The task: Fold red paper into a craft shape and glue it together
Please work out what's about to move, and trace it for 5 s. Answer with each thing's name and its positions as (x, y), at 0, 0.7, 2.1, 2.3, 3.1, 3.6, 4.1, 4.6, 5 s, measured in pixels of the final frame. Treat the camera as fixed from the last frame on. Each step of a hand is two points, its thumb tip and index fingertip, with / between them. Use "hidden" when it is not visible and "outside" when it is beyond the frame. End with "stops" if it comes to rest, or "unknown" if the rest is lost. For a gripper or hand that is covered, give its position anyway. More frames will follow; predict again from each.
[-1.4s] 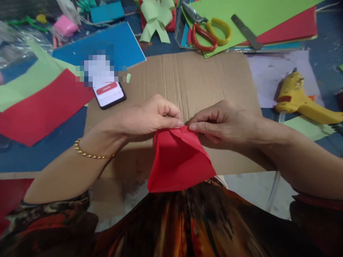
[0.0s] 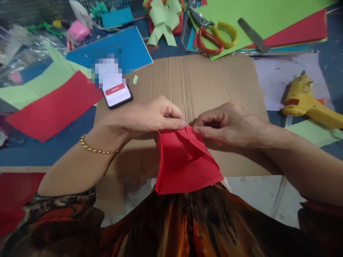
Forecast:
left hand: (188, 129)/(176, 136) (182, 131)/(175, 137) (188, 125)/(168, 130) (188, 125)/(169, 130) (192, 125)/(168, 128) (191, 123)/(175, 131) (190, 126)/(175, 133) (188, 131)/(177, 135) (184, 132)/(177, 136)
right hand: (192, 131)/(203, 142) (187, 130)/(197, 140) (189, 125)/(202, 139) (189, 128)/(204, 140) (183, 123)/(205, 132) (188, 127)/(208, 135) (190, 132)/(211, 138) (191, 129)/(199, 138) (193, 127)/(205, 136)

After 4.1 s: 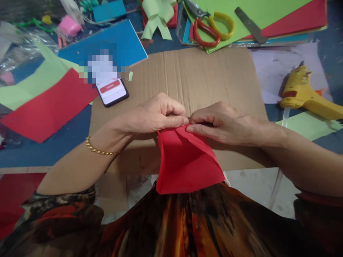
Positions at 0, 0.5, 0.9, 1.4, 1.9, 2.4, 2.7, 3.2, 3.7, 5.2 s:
folded red paper: (187, 161) (182, 157) (181, 155) (185, 158) (183, 146) (185, 140) (186, 143) (186, 144) (188, 145) (184, 147)
left hand: (187, 121)/(172, 129) (185, 127)/(174, 131) (181, 128)/(174, 132) (182, 127)/(186, 117) (183, 124)/(194, 117) (181, 123)/(192, 120) (181, 124)/(198, 114) (184, 123)/(191, 122) (183, 123)/(187, 124) (182, 126)/(187, 122)
right hand: (187, 127)/(207, 133) (188, 125)/(197, 133) (190, 123)/(202, 131) (196, 131)/(206, 140) (196, 123)/(207, 131) (203, 121)/(210, 126) (203, 123)/(217, 127) (202, 126)/(212, 128) (205, 124)/(219, 128) (200, 126)/(207, 131)

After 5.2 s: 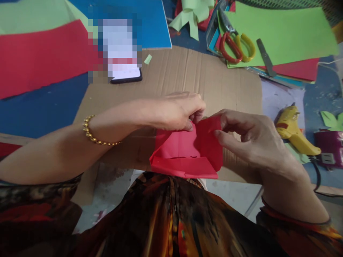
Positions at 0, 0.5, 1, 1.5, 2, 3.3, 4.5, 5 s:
folded red paper: (188, 149) (186, 149) (184, 151) (175, 152) (173, 151) (176, 138) (181, 146) (180, 146)
left hand: (190, 128)/(195, 125) (189, 127)/(195, 124) (189, 126)/(193, 124) (183, 123)/(184, 128) (188, 126)/(185, 128) (191, 106)/(181, 112) (190, 119)/(189, 127) (184, 121)/(183, 125)
right hand: (212, 132)/(218, 139) (209, 134)/(211, 139) (201, 132)/(205, 141) (206, 126)/(202, 140) (203, 131)/(199, 144) (203, 121)/(212, 132) (201, 120)/(201, 127) (199, 120)/(201, 128)

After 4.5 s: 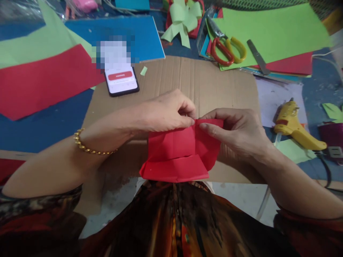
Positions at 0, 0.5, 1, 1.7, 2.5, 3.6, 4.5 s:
folded red paper: (181, 151) (180, 151) (179, 152) (178, 149) (177, 157) (181, 158) (175, 159)
left hand: (187, 124)/(187, 131) (182, 126)/(181, 131) (178, 128)/(176, 130) (180, 129)/(178, 131) (184, 128)/(176, 130) (182, 134)/(181, 139) (180, 134)/(186, 143)
right hand: (198, 125)/(199, 131) (196, 125)/(199, 132) (195, 125)/(198, 131) (191, 127)/(197, 131) (191, 130)/(196, 140) (191, 130)/(197, 141) (197, 141)/(218, 158)

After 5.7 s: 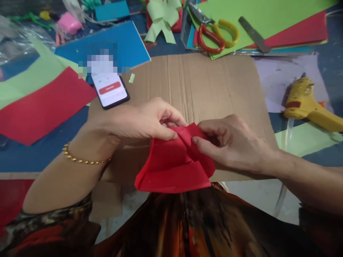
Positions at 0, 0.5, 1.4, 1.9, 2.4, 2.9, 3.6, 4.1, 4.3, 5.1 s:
folded red paper: (175, 160) (176, 160) (178, 161) (178, 161) (179, 158) (184, 163) (187, 164) (183, 163) (183, 167) (182, 171)
left hand: (177, 140)/(182, 141) (179, 140)/(187, 139) (182, 138)/(184, 138) (183, 138)/(184, 139) (180, 135)/(182, 137) (179, 131)/(182, 137) (181, 136)/(184, 137) (182, 134)/(183, 136) (181, 137)/(185, 139) (184, 141)/(183, 144)
right hand: (195, 139)/(218, 148) (187, 139)/(210, 148) (193, 137)/(212, 141) (193, 134)/(210, 140) (189, 138)/(208, 143) (195, 143)/(215, 143) (190, 141)/(212, 144) (196, 134)/(210, 140) (191, 143)/(203, 145) (189, 141)/(214, 145)

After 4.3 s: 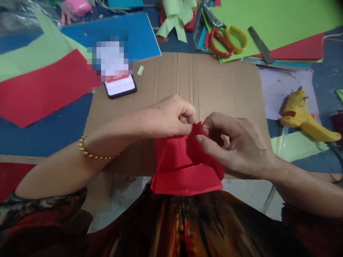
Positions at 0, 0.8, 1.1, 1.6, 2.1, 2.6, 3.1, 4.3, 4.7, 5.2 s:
folded red paper: (187, 161) (186, 165) (185, 166) (185, 166) (182, 166) (180, 171) (178, 176) (186, 182) (183, 180) (177, 160)
left hand: (186, 133)/(190, 135) (189, 137)/(188, 140) (181, 139)/(187, 141) (185, 140)/(187, 141) (181, 135)/(190, 136) (182, 136)/(193, 137) (185, 140)/(198, 137) (186, 143)/(211, 134) (195, 145)/(200, 137) (193, 132)/(184, 130)
right hand: (197, 138)/(209, 141) (194, 137)/(218, 142) (197, 138)/(215, 143) (196, 138)/(213, 145) (189, 128)/(211, 144) (185, 143)/(196, 146) (187, 143)/(199, 139) (182, 144)/(204, 149) (187, 137)/(203, 144) (201, 121)/(209, 137)

